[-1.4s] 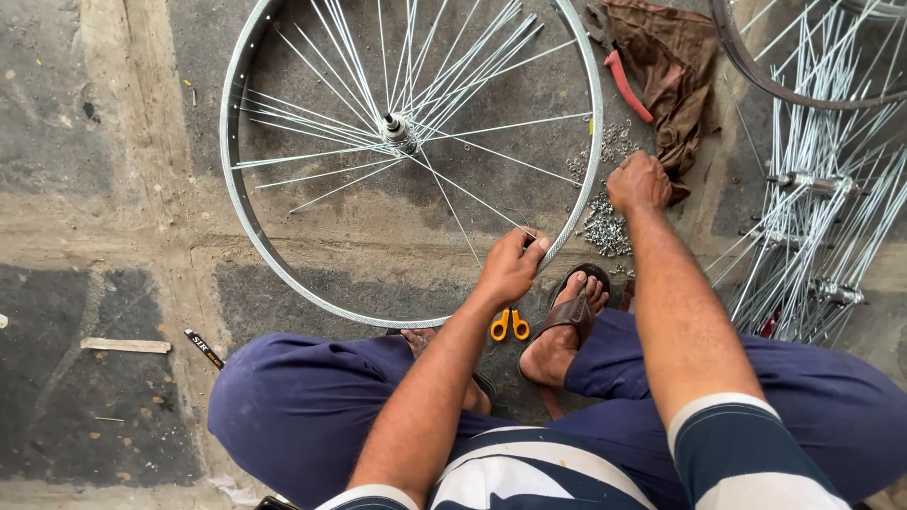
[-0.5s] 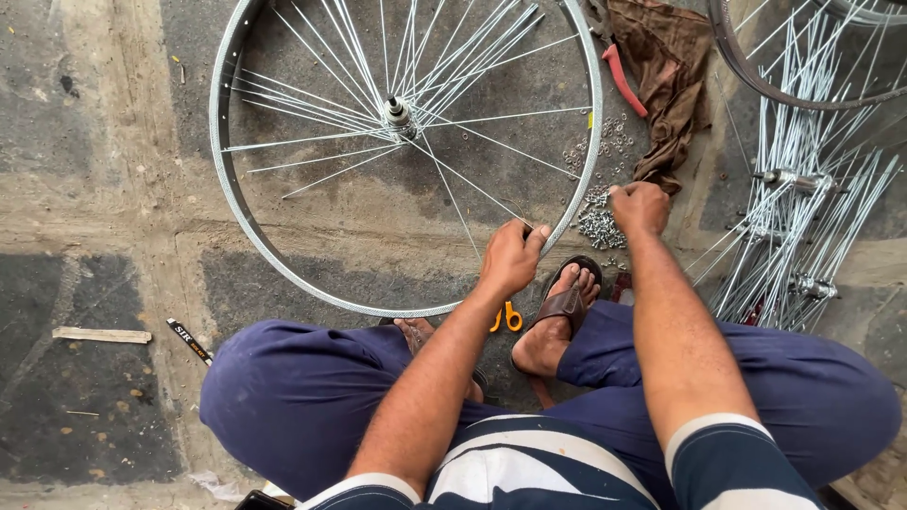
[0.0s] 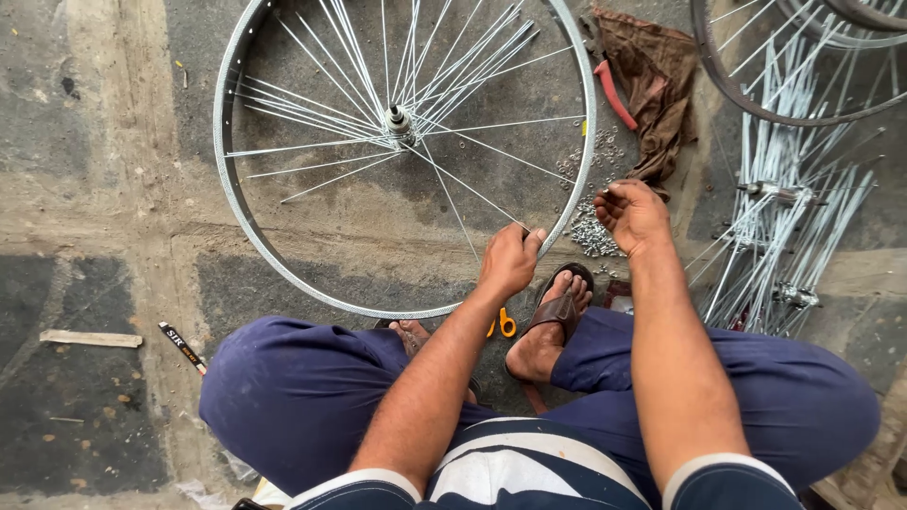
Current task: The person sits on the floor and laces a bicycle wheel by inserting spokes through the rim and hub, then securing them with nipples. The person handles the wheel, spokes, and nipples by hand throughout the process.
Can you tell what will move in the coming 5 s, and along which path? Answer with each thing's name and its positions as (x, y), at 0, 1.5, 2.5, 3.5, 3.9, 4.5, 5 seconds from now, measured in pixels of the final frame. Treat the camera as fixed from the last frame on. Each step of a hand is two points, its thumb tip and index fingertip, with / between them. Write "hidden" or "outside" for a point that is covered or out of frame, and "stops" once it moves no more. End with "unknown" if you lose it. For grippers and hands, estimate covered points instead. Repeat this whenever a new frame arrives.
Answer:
silver bicycle wheel with hub and spokes: (404, 127) (409, 101) (405, 104) (393, 89) (397, 86) (393, 92) (385, 97)
left hand: (542, 232)/(533, 237) (534, 216)/(530, 216) (536, 211)/(528, 218) (510, 200)/(490, 178) (515, 200)/(494, 174) (509, 201)/(487, 173) (508, 201)/(503, 191)
right hand: (615, 187)/(614, 186) (597, 176)/(602, 167) (554, 238)/(567, 229) (520, 211)/(519, 199) stops

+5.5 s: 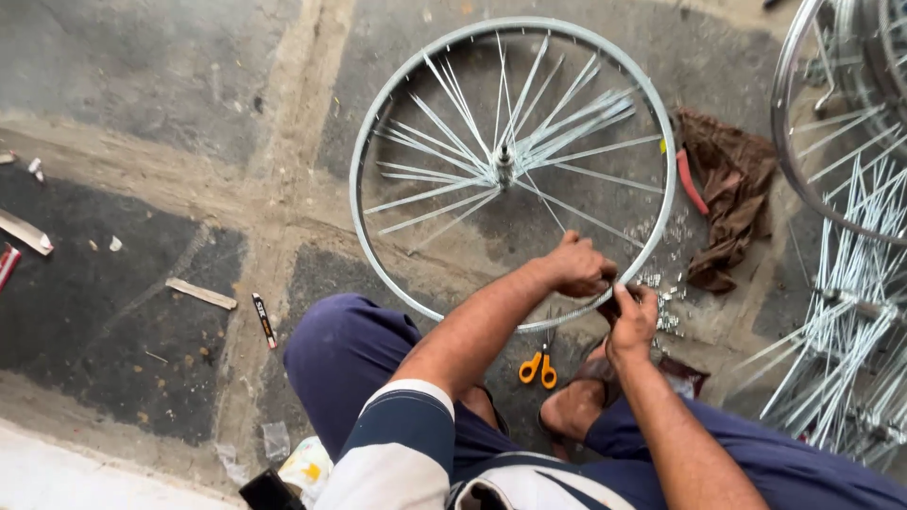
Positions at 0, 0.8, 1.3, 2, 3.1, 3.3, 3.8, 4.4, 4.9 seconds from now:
silver bicycle wheel with hub and spokes: (513, 173) (515, 182) (517, 182) (518, 180) (516, 173) (514, 171) (511, 173) (516, 174) (489, 172)
left hand: (601, 285)/(604, 279) (599, 295)/(608, 285) (601, 292)/(613, 288) (610, 286)/(602, 288) (617, 278)/(609, 279) (617, 276)/(606, 280) (614, 275)/(605, 278) (513, 174)/(521, 179) (465, 190)/(465, 187)
right hand: (623, 287)/(624, 284) (610, 305)/(612, 298) (613, 305)/(613, 297) (628, 293)/(636, 283) (620, 279)/(640, 270) (621, 280)/(640, 270) (624, 279)/(640, 268) (628, 274)/(645, 264) (599, 265)/(622, 250)

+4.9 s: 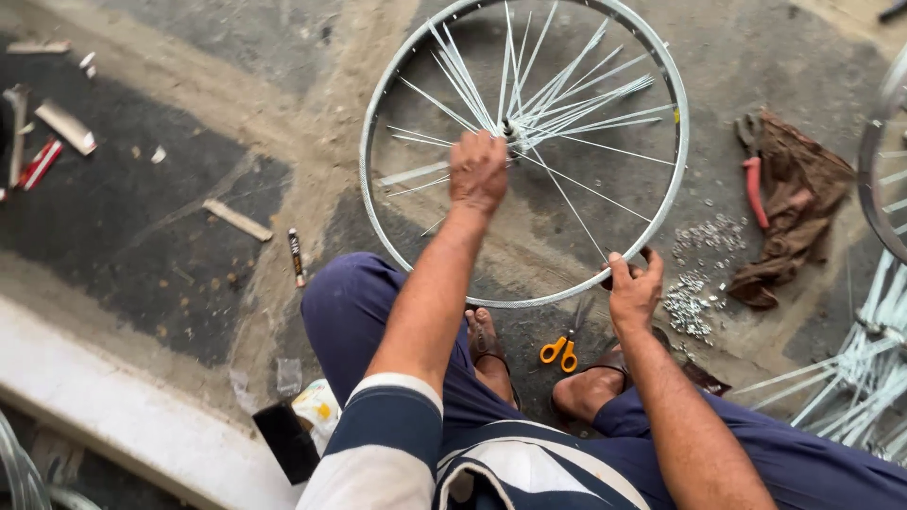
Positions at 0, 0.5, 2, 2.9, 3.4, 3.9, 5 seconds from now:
silver bicycle wheel with hub and spokes: (523, 142) (514, 150) (529, 178) (530, 173) (521, 176) (523, 173) (528, 177)
left hand: (495, 155)/(496, 153) (495, 158)/(500, 162) (594, 290)/(592, 296) (613, 291)/(609, 297) (611, 286)/(609, 293) (612, 289)/(607, 296) (623, 276)/(622, 288)
right hand: (616, 258)/(643, 247) (608, 255)/(637, 243) (649, 266)/(669, 248) (731, 306)/(737, 301) (726, 322)/(731, 312) (731, 329)/(728, 331) (644, 313)/(648, 302)

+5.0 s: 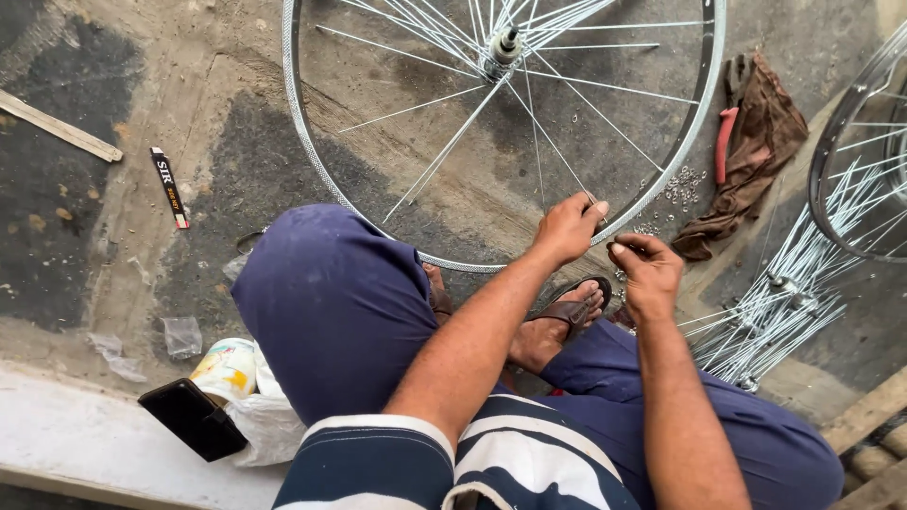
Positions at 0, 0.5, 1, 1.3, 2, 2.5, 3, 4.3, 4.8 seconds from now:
silver bicycle wheel with hub and spokes: (503, 57) (502, 60) (510, 64) (504, 71) (508, 77) (519, 81) (526, 80) (521, 74) (516, 76)
left hand: (605, 206)/(594, 215) (604, 207)/(594, 223) (610, 216)/(602, 222) (604, 224)/(593, 224) (609, 227)/(597, 227) (614, 232)/(599, 234) (618, 230)/(603, 230) (621, 225)/(604, 229) (618, 208)/(591, 223)
right hand: (618, 247)/(624, 236) (615, 236)/(634, 231) (618, 239)/(623, 228) (609, 243)/(613, 233) (619, 245)/(626, 233) (675, 225)/(681, 219) (674, 215)/(678, 212) (669, 260)/(673, 256) (662, 249)/(656, 246)

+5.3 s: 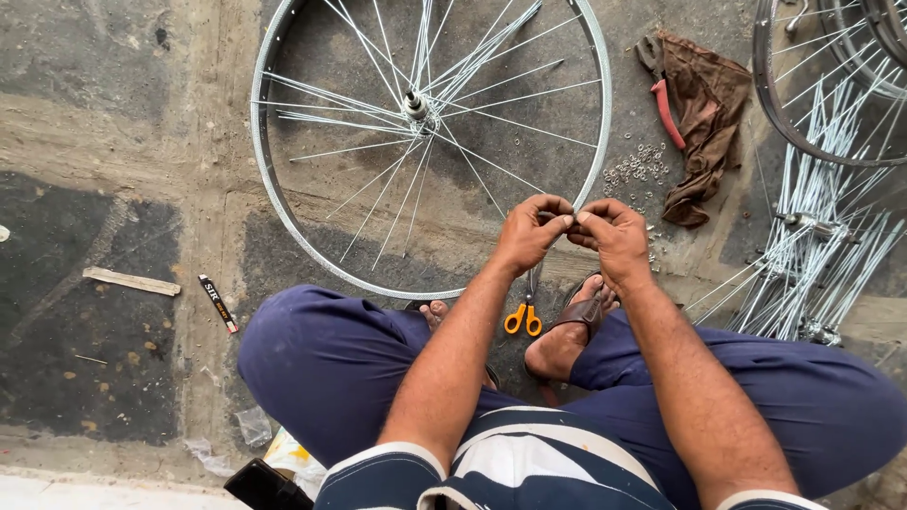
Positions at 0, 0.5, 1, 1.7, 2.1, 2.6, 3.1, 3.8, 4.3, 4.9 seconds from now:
silver bicycle wheel with hub and spokes: (429, 118) (431, 115) (434, 112) (432, 102) (433, 105) (434, 112) (428, 101) (435, 98) (430, 72) (399, 60)
left hand: (569, 219)/(569, 209) (567, 214)/(568, 206) (564, 208)/(565, 201) (548, 210)/(540, 207) (552, 205)/(546, 206) (554, 209)/(548, 208) (556, 205)/(544, 193) (554, 200)/(536, 188) (544, 190)/(538, 177) (547, 142)/(539, 140)
right hand: (585, 213)/(582, 211) (576, 219)/(575, 209) (594, 202)/(599, 193) (587, 202)/(592, 191) (569, 229)/(584, 219) (571, 229)/(589, 223) (570, 222)/(574, 211) (567, 219)/(569, 207) (559, 202)/(560, 192) (544, 186)/(555, 143)

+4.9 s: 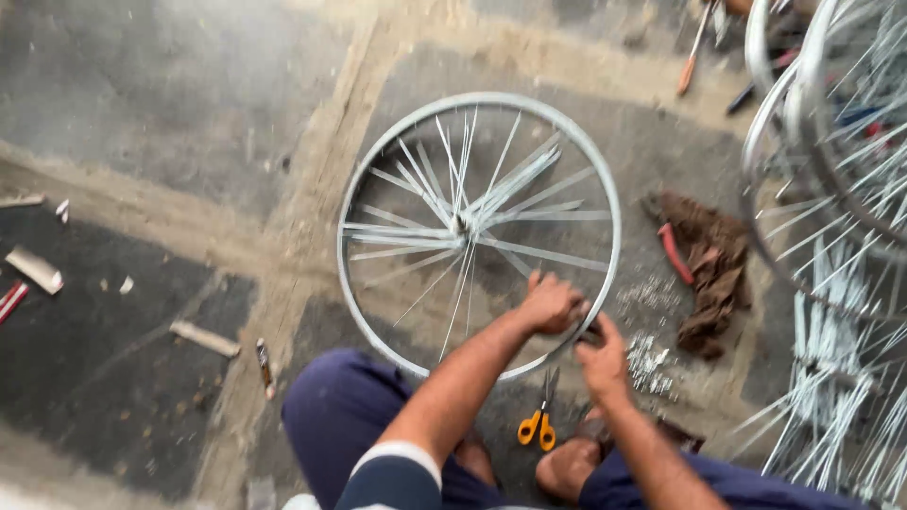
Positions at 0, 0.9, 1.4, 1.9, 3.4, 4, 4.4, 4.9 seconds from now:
silver bicycle wheel with hub and spokes: (478, 235) (488, 232) (485, 229) (481, 219) (466, 191) stops
left hand: (582, 310)/(577, 308) (590, 308)/(586, 310) (589, 308)/(585, 309) (588, 298)/(583, 284) (399, 424)/(395, 422) (303, 413)/(303, 404) outside outside
right hand: (576, 347)/(589, 312) (579, 331)/(598, 315) (578, 328)/(598, 312) (573, 329)/(597, 304) (579, 357)/(589, 318) (548, 350)/(557, 307) (558, 348)/(570, 309) (563, 337)/(574, 298)

